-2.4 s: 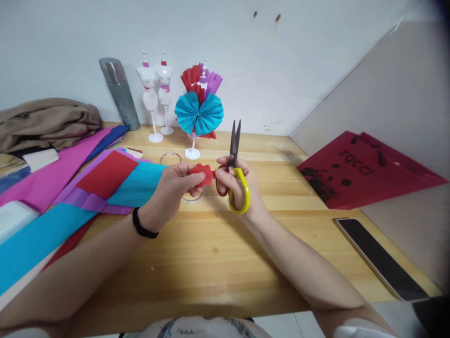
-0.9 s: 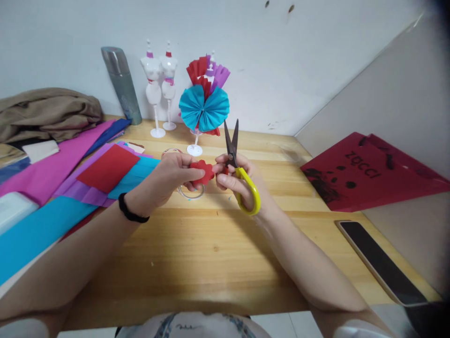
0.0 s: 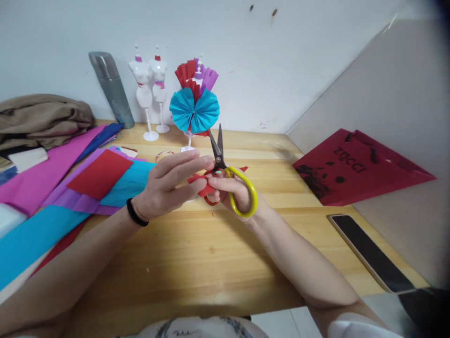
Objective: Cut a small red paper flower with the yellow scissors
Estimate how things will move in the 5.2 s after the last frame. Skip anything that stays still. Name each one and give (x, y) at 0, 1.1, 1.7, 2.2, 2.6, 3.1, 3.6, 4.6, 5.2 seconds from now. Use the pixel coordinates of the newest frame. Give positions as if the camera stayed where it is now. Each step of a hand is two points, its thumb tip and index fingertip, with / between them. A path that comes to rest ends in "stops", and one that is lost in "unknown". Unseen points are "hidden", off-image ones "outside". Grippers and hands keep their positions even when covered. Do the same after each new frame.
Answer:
yellow-handled scissors: (221, 168) (219, 170) (208, 178) (207, 179) (206, 180) (206, 180) (206, 180) (214, 174) (225, 170)
small red paper flower: (203, 184) (193, 171) (188, 168) (187, 168) (187, 169) (187, 169) (187, 169) (188, 169) (199, 183)
left hand: (199, 186)/(203, 185) (201, 172)/(196, 176) (195, 171)/(197, 170) (192, 170)/(195, 169) (192, 171)/(193, 173) (192, 171)/(191, 174) (192, 172)/(190, 174) (194, 170)/(192, 174) (208, 185)/(212, 183)
right hand: (205, 177)/(207, 170) (211, 174)/(203, 174) (199, 184)/(204, 193) (195, 185)/(202, 192) (194, 185)/(204, 193) (191, 186)/(207, 195) (192, 185)/(208, 195) (201, 175)/(203, 188) (199, 183)/(207, 165)

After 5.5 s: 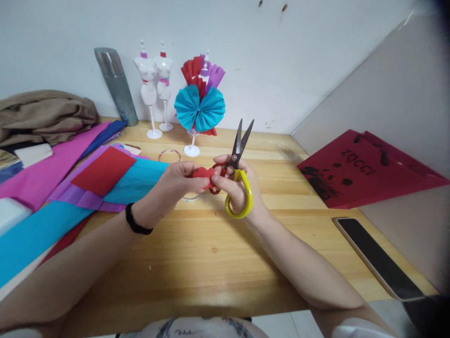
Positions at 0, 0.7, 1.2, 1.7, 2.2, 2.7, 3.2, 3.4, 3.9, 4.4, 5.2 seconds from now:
small red paper flower: (204, 177) (208, 173) (207, 181) (208, 176) (209, 181) (208, 177) (207, 179) (208, 182) (208, 180) (205, 175) (197, 163)
right hand: (208, 176)/(215, 162) (213, 172)/(219, 159) (205, 177)/(212, 164) (209, 173)/(217, 161) (211, 176)/(215, 161) (213, 170)/(218, 159) (216, 167)/(219, 158) (209, 174)/(213, 162) (212, 173)/(216, 161) (216, 164)/(216, 160) (209, 170)/(211, 165)

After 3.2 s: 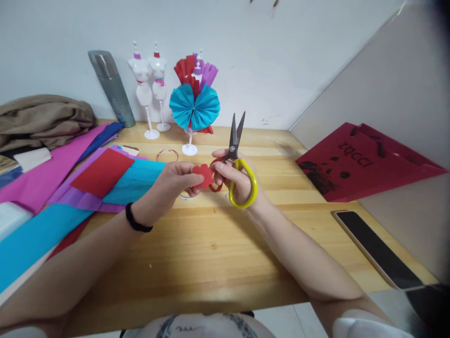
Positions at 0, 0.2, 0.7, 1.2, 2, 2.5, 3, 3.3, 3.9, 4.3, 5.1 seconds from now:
yellow-handled scissors: (231, 158) (226, 161) (229, 160) (228, 159) (222, 161) (222, 164) (221, 163) (222, 165) (227, 161) (233, 156) (231, 157)
small red paper flower: (203, 177) (205, 180) (204, 178) (201, 173) (193, 162) (200, 172) (204, 179) (203, 180) (205, 169) (203, 164) (206, 174)
left hand: (208, 180)/(202, 186) (210, 182)/(202, 188) (213, 171)/(206, 179) (210, 173)/(199, 178) (200, 162)/(195, 164) (208, 171)/(207, 174) (212, 177)/(208, 178) (210, 186)/(203, 186) (215, 179)/(208, 179) (205, 172)/(201, 175) (196, 155)/(195, 164)
right hand: (212, 165)/(215, 156) (205, 172)/(209, 160) (208, 171)/(212, 159) (211, 162)/(212, 158) (205, 168)/(208, 163) (201, 175)/(205, 161) (206, 183)/(205, 163) (205, 184)/(203, 163) (206, 175)/(208, 157) (212, 164)/(214, 153) (211, 175)/(210, 156)

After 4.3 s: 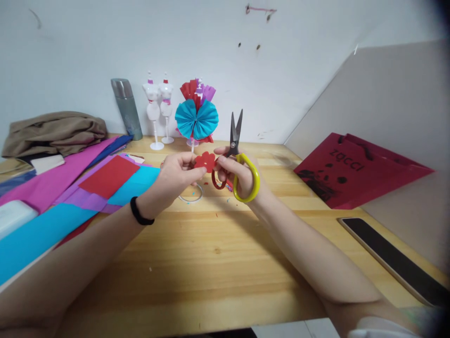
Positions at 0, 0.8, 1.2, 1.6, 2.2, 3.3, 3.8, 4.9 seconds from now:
yellow-handled scissors: (233, 153) (231, 154) (223, 160) (214, 167) (224, 194) (213, 194) (215, 195) (201, 208)
small red paper flower: (205, 162) (208, 170) (204, 176) (186, 182) (194, 203) (191, 203) (192, 204) (177, 188)
left hand: (208, 169)/(203, 173) (200, 154)/(198, 165) (217, 180)/(211, 184) (197, 183)/(189, 186) (203, 204)/(199, 209) (203, 207)/(200, 209) (202, 205)/(200, 210) (186, 186)/(183, 191)
right hand: (213, 158)/(215, 153) (213, 169)/(212, 155) (204, 175)/(205, 162) (203, 162)/(202, 176) (207, 204)/(207, 191) (193, 207)/(198, 193) (193, 208)/(200, 194) (195, 218)/(187, 216)

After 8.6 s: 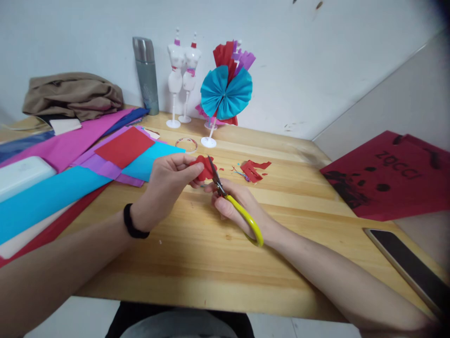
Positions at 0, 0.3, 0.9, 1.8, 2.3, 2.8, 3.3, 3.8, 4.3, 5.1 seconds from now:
small red paper flower: (204, 168) (204, 168) (204, 168) (205, 167) (206, 168) (204, 169) (202, 171) (205, 175) (209, 178) (212, 179)
left hand: (211, 167)/(206, 171) (210, 167)/(204, 173) (209, 167)/(204, 173) (210, 167)/(206, 173) (211, 166)/(206, 172) (211, 158)/(208, 175) (216, 170)/(207, 181) (216, 175)/(210, 182) (218, 180)/(210, 186) (219, 184)/(210, 190)
right hand: (209, 199)/(204, 196) (208, 199)/(204, 196) (209, 200)/(204, 197) (211, 197)/(205, 197) (209, 196)/(207, 196) (212, 198)/(204, 195) (209, 200)/(206, 199) (217, 198)/(204, 197) (218, 197)/(214, 205) (218, 199)/(207, 205)

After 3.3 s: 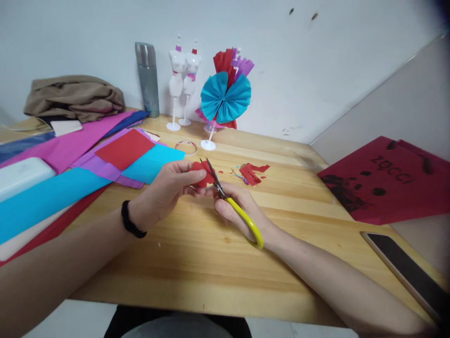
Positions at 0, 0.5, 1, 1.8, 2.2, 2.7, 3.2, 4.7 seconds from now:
small red paper flower: (202, 174) (205, 177) (209, 180) stops
left hand: (216, 173)/(207, 183) (216, 177)/(210, 185) (218, 182)/(210, 188) (218, 186)/(210, 192) (219, 183)/(208, 192) (219, 185)/(207, 196) (218, 185)/(207, 195) (215, 186)/(211, 192)
right hand: (209, 203)/(205, 202) (217, 200)/(203, 199) (218, 199)/(213, 207) (218, 201)/(207, 207) (218, 202)/(204, 206) (217, 202)/(204, 207) (219, 202)/(204, 206) (221, 201)/(214, 207)

